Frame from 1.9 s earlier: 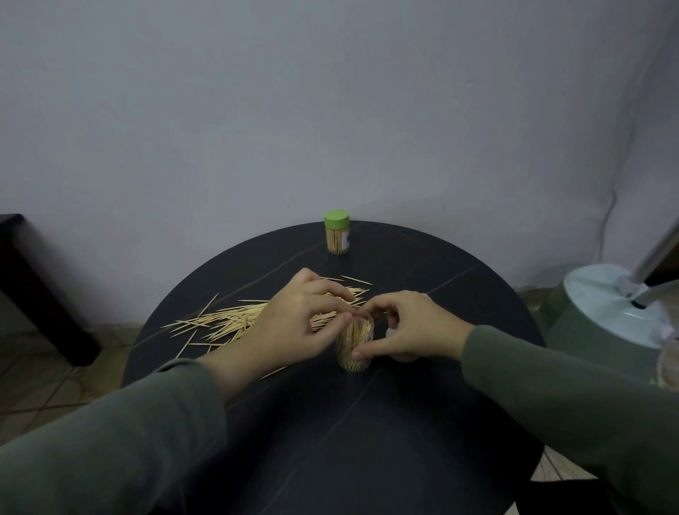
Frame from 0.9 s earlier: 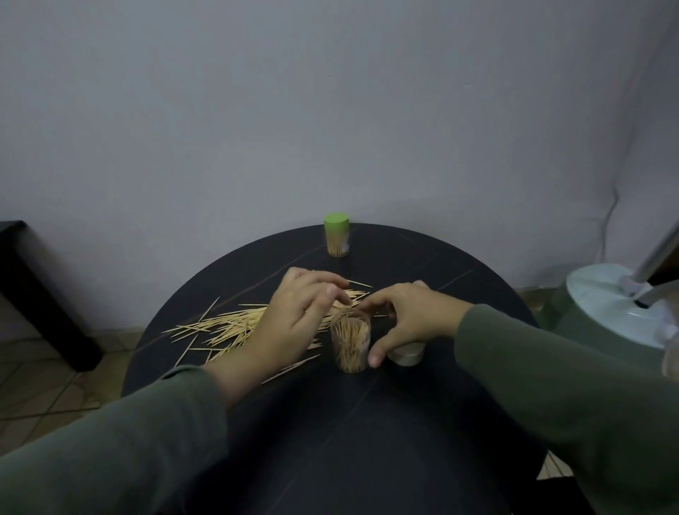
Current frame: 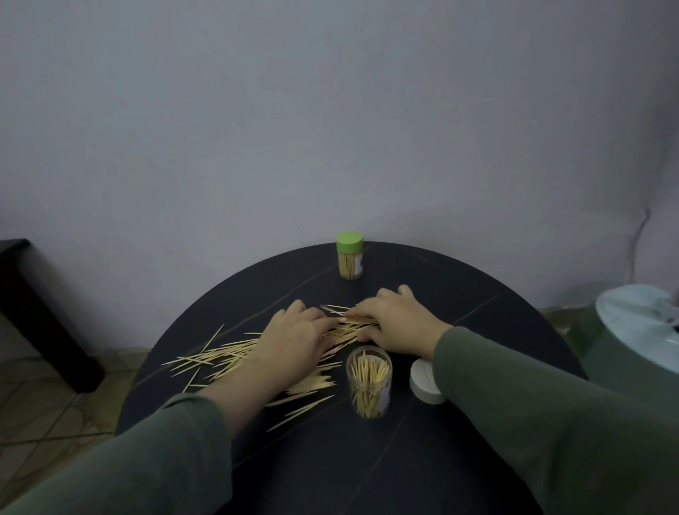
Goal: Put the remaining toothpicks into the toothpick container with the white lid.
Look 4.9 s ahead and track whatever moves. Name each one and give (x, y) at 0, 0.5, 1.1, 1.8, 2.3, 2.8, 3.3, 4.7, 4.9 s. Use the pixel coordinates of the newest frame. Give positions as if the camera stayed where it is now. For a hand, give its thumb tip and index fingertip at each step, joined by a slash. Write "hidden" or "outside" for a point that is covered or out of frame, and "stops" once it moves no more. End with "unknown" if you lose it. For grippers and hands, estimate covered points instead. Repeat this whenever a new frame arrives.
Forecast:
small bunch of toothpicks: hidden (330, 340) (330, 338) (333, 325) (349, 296) (363, 333) (362, 352) hidden hidden
small bunch of toothpicks: hidden (355, 333) (358, 336) (370, 304) (393, 302) (383, 327) (371, 349) hidden hidden
left hand: (342, 331)/(345, 307) (337, 331)/(339, 315) (336, 330)/(340, 317) (333, 320)/(334, 313) (345, 296)/(354, 288) (364, 337)/(371, 335) (365, 354)/(367, 334) (372, 384)/(385, 339) (370, 387)/(383, 358)
right hand: (354, 328)/(341, 305) (362, 325)/(352, 315) (364, 327)/(362, 322) (366, 311)/(366, 312) (386, 308)/(380, 306) (377, 335)/(371, 331) (361, 359)/(367, 357) (364, 390)/(363, 347) (365, 392)/(363, 347)

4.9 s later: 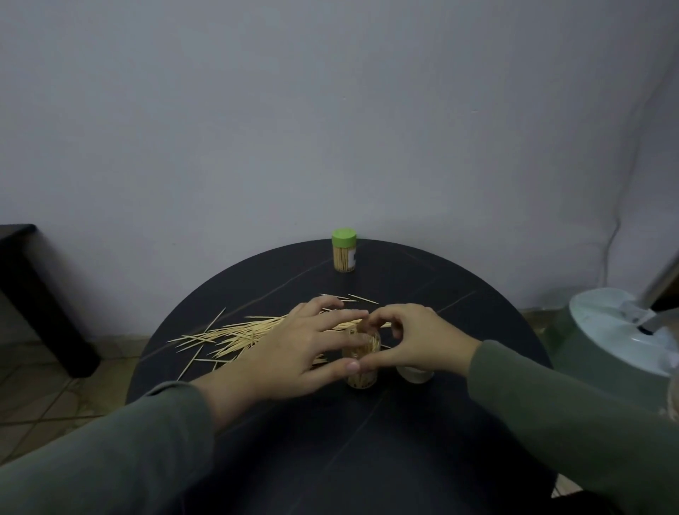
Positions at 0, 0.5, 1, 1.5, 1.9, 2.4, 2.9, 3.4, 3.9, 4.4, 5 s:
small bunch of toothpicks: hidden hidden hidden (340, 318) (339, 323) (339, 319) (340, 293) (348, 285) (349, 318) hidden hidden
small bunch of toothpicks: hidden hidden hidden (362, 316) (370, 319) (371, 317) (376, 297) (368, 292) (364, 322) hidden hidden
left hand: (358, 357)/(371, 337) (336, 332)/(337, 307) (346, 318)/(345, 284) (346, 314)/(344, 304) (345, 316)/(343, 312) (343, 308)/(344, 306) (338, 293)/(340, 289) (347, 285)/(358, 282) (355, 317)/(357, 315) (352, 323)/(357, 311) (349, 345)/(358, 328)
right hand: (353, 364)/(353, 327) (372, 338)/(366, 322) (360, 323)/(357, 287) (365, 308)/(357, 306) (378, 310)/(372, 310) (374, 311)/(368, 310) (376, 298)/(370, 293) (367, 297)/(358, 290) (360, 325)/(358, 322) (360, 351)/(356, 319) (356, 359)/(352, 323)

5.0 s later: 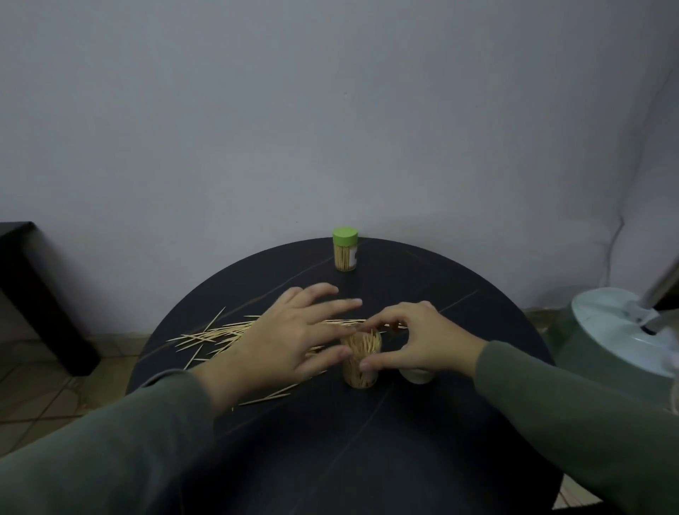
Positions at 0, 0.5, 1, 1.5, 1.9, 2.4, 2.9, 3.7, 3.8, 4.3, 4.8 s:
small bunch of toothpicks: hidden hidden hidden hidden hidden (316, 345) (316, 344) (320, 345) (319, 344) (314, 342) (326, 290)
small bunch of toothpicks: hidden hidden hidden hidden hidden hidden (348, 323) (352, 324) (353, 324) (362, 321) (372, 287)
left hand: (351, 345)/(360, 328) (359, 360)/(370, 335) (303, 381)/(294, 367) (280, 398)/(279, 393) (313, 364)/(310, 340) (314, 346)/(313, 339) (315, 340)/(312, 336) (321, 336)/(311, 336) (320, 335)/(311, 335) (321, 326)/(317, 327) (332, 290)/(334, 286)
right hand: (358, 360)/(353, 323) (358, 362)/(354, 327) (383, 335)/(375, 320) (377, 317)/(372, 311) (354, 321)/(353, 312) (327, 327)/(326, 312) (353, 319)/(347, 311) (358, 320)/(358, 320) (359, 321)/(358, 322) (363, 316)/(356, 314) (372, 292)/(364, 282)

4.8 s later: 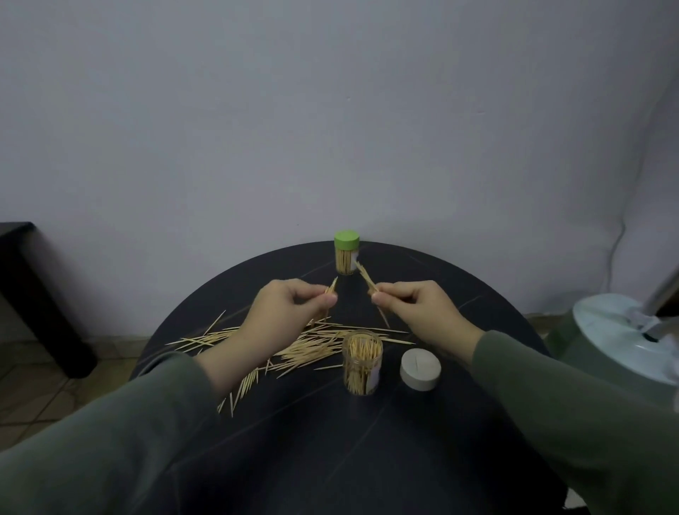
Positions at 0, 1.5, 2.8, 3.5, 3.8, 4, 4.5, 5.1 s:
small bunch of toothpicks: (328, 294) (352, 331) hidden hidden hidden hidden hidden hidden
small bunch of toothpicks: (375, 292) (365, 331) hidden hidden hidden hidden hidden hidden
single wooden toothpick: hidden hidden (416, 410) (416, 410) (416, 410) (413, 409) (391, 367) hidden
left hand: (334, 294)/(336, 290) (361, 327)/(365, 324) (377, 365)/(384, 330) (353, 348)/(363, 332) (330, 339)/(331, 329) (336, 360)/(334, 351) (329, 354)/(329, 349) (335, 341)/(343, 308)
right hand: (375, 297)/(367, 286) (358, 354)/(351, 330) (361, 358)/(364, 346) (373, 377)/(366, 335) (409, 410)/(404, 393) (405, 402)/(400, 392) (383, 360)/(383, 356) (378, 329)/(373, 317)

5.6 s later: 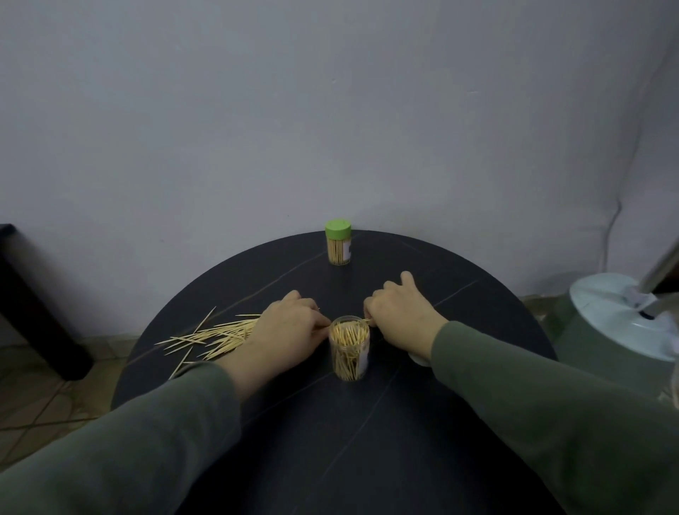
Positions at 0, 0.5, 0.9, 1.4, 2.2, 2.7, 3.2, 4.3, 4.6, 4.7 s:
small bunch of toothpicks: hidden hidden (325, 321) (326, 323) (324, 291) (338, 287) (346, 300) (340, 321) hidden hidden
small bunch of toothpicks: hidden hidden (365, 310) (364, 317) (368, 278) (354, 287) (360, 293) (347, 318) hidden hidden
single wooden toothpick: hidden hidden hidden hidden hidden hidden hidden (352, 355) (350, 410) (350, 410)
left hand: (336, 325)/(338, 316) (335, 324)/(331, 318) (331, 316)/(329, 314) (335, 317)/(335, 315) (320, 293)/(322, 293) (336, 286)/(347, 280) (344, 301)/(354, 297) (346, 316)/(346, 304) (346, 319)/(347, 287) (345, 312)/(352, 288)
right hand: (375, 315)/(370, 307) (375, 315)/(371, 303) (379, 315)/(372, 304) (375, 318)/(369, 309) (364, 283)/(357, 283) (350, 290)/(337, 288) (357, 298)/(344, 298) (342, 309)/(345, 316) (342, 310)/(343, 313) (345, 314)/(342, 304)

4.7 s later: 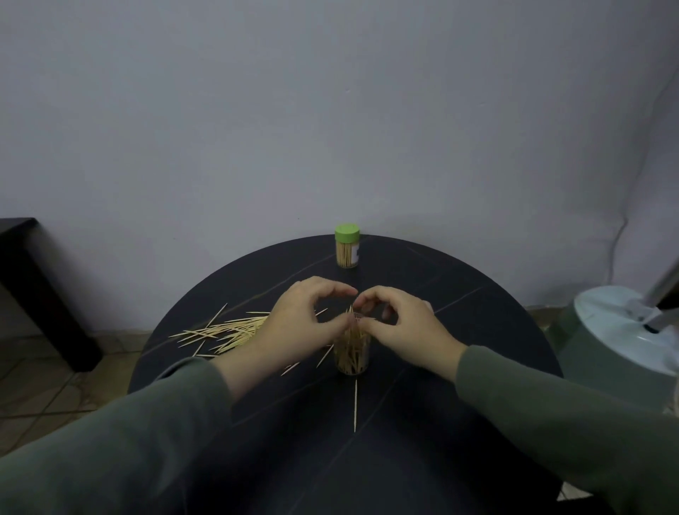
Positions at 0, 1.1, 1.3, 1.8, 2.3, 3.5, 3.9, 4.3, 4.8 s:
single wooden toothpick: (355, 405) (355, 405) (355, 405) (356, 408) (329, 394) hidden hidden hidden hidden
left hand: (354, 312)/(360, 289) (361, 348)/(372, 327) (356, 337)/(368, 315) (362, 394)/(328, 389) (336, 384)/(324, 381) (308, 339)/(301, 322) (305, 337)/(300, 323) (308, 331)/(303, 328) (310, 326)/(303, 329)
right hand: (353, 314)/(351, 304) (347, 338)/(350, 312) (348, 347)/(350, 312) (372, 330)/(365, 312) (354, 322)/(346, 308) (338, 338)/(322, 335) (339, 326)/(330, 308) (336, 316)/(332, 311) (345, 314)/(339, 310)

